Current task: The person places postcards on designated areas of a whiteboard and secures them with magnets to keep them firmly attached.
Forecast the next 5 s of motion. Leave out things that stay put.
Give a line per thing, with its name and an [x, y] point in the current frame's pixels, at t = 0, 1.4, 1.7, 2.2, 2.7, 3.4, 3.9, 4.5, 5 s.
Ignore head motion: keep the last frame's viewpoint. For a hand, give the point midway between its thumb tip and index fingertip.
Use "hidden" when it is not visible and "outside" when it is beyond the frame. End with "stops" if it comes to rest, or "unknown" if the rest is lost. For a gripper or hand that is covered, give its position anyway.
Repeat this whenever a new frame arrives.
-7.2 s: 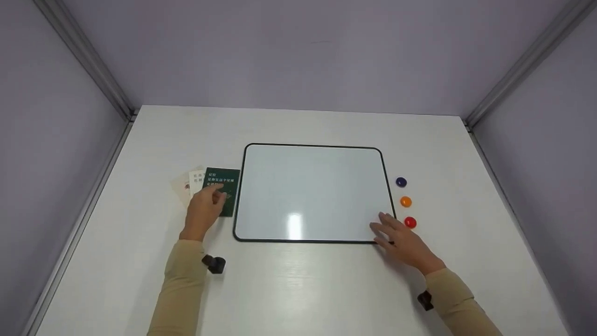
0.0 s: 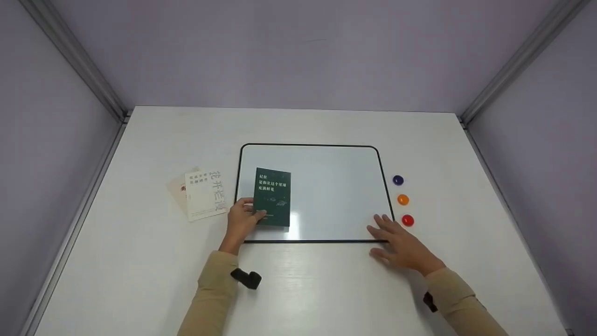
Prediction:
dark green postcard: [272, 197] [274, 205] [274, 207] stops
left hand: [262, 204] [265, 213] [265, 214] [265, 215] [266, 215] [265, 214] [261, 212] [273, 221] [277, 226]
right hand: [369, 237] [369, 237] [368, 237] [368, 237] [368, 237] [370, 234] [385, 222] [401, 217] [408, 218]

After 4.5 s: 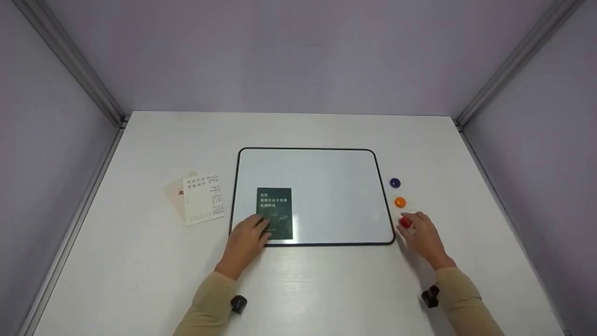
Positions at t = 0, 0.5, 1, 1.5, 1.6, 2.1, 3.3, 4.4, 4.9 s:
red round magnet: [406, 222] [406, 223] [405, 223] [405, 222] [405, 222] [405, 220] [384, 206] [367, 198] [362, 197]
right hand: [399, 219] [406, 221] [405, 223] [404, 221] [404, 221] [403, 220] [382, 207] [366, 200] [361, 199]

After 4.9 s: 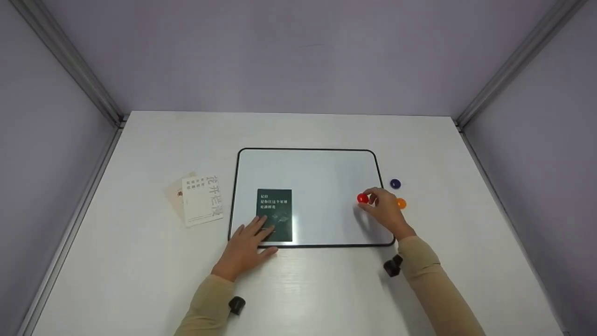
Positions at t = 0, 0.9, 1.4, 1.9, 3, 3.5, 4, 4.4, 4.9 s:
red round magnet: [362, 198] [350, 197] [343, 197] [337, 198] [324, 200] [318, 197] [311, 197] [304, 198] [297, 199]
right hand: [361, 200] [348, 198] [342, 198] [336, 199] [324, 201] [317, 198] [311, 198] [304, 198] [297, 198]

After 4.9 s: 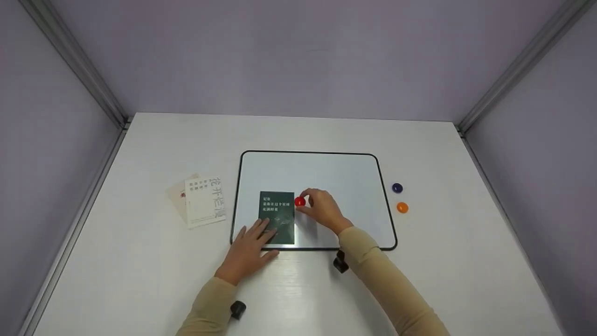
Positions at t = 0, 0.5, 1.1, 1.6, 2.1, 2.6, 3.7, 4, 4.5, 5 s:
red round magnet: [299, 202] [293, 200] [287, 197] [281, 196] stops
right hand: [299, 201] [292, 199] [286, 195] [282, 194] [280, 193] [278, 192] [278, 192] [278, 193] [279, 195] [283, 198]

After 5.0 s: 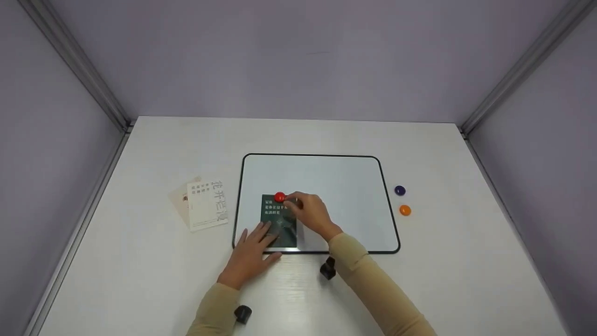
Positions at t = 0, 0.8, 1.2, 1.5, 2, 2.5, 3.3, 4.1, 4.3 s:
left hand: [281, 241] [281, 241] [280, 241] [281, 240] [281, 240] [281, 240] [281, 237] [273, 229] [268, 225]
right hand: [285, 201] [293, 203] [297, 204] [303, 206] [314, 208] [334, 213] [360, 220] [364, 229] [364, 230]

